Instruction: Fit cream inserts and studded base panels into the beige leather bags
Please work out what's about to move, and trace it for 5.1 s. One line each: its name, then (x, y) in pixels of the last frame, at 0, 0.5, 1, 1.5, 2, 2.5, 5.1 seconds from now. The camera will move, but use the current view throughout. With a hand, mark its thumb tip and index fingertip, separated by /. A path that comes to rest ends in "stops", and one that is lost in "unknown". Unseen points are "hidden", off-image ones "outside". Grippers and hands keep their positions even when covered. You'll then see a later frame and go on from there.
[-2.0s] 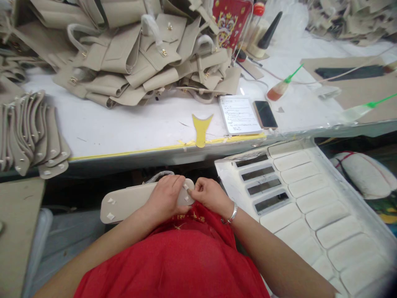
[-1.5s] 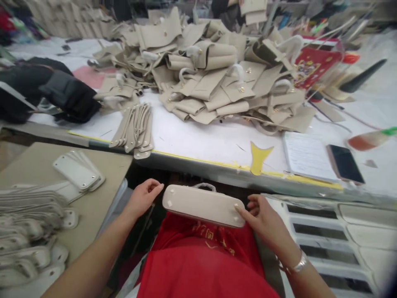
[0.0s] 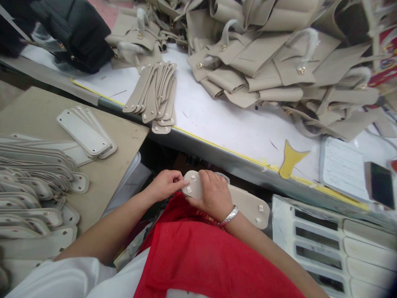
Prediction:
left hand: (189, 182)/(180, 187) (187, 181)/(181, 187) (188, 180)/(180, 187) (189, 181)/(180, 187) (190, 179)/(191, 171) (189, 183)/(194, 172) unknown
right hand: (188, 196)/(198, 175) (187, 194)/(195, 173) (186, 193)/(194, 172) (185, 193)/(194, 171) (203, 179)/(201, 174) (196, 188)/(202, 176) unknown

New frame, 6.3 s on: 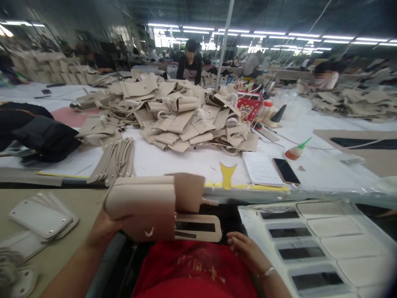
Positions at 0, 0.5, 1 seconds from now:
beige leather bag with studded base: (148, 209) (99, 230) (102, 275)
left hand: (137, 217)/(134, 193) (72, 233)/(78, 219) (104, 234)/(103, 216)
right hand: (231, 235)/(227, 234) (82, 256)/(107, 217) (81, 260)/(104, 214)

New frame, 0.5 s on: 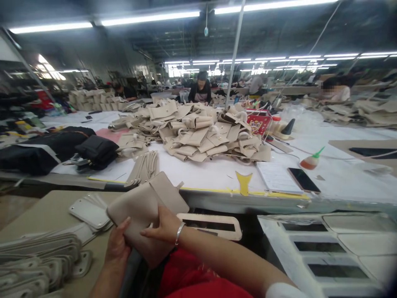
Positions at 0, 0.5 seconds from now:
beige leather bag with studded base: (146, 217) (160, 242)
left hand: (129, 216)/(129, 208) (160, 212)/(153, 203)
right hand: (141, 231)/(151, 207) (150, 226)/(159, 198)

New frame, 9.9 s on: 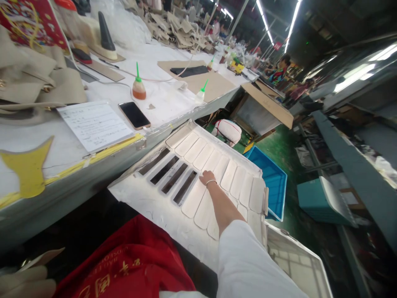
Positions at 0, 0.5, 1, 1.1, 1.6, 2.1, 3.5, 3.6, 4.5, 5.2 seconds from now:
beige leather bag with open bottom: (26, 280) (26, 280) (26, 280) (26, 280) (26, 280) (26, 280) (67, 244) (66, 246) (62, 250) (52, 260)
cream bag insert: (194, 199) (193, 206) (195, 199) (192, 202) (160, 197) hidden hidden hidden hidden outside
right hand: (199, 178)/(201, 175) (197, 195)/(191, 192) (187, 186)/(188, 189) (188, 191)/(190, 193) (168, 179)/(158, 166) unknown

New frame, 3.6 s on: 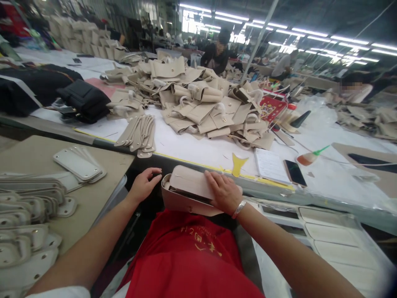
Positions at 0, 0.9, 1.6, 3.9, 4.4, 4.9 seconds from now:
beige leather bag with open bottom: (192, 201) (188, 201) (184, 201) (188, 216) (183, 210) (194, 209)
cream bag insert: (195, 182) (188, 190) (194, 193) (195, 196) (193, 196) (197, 197)
left hand: (162, 176)/(163, 173) (169, 183)/(170, 168) (191, 214)/(199, 192) (168, 183)/(163, 191) (168, 184)/(161, 191) (170, 180)/(165, 189)
right hand: (212, 197)/(206, 171) (200, 198)/(191, 188) (224, 188)/(219, 184) unknown

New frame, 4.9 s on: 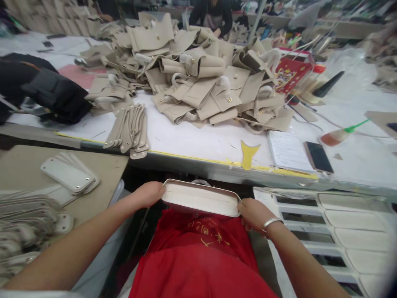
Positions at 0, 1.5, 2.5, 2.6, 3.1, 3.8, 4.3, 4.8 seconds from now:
left hand: (166, 187)/(162, 196) (167, 191)/(162, 196) (169, 190)/(161, 195) (170, 191)/(162, 196) (227, 226)/(236, 213) (226, 227)/(233, 214) (229, 235)/(234, 215) (165, 188)/(161, 190)

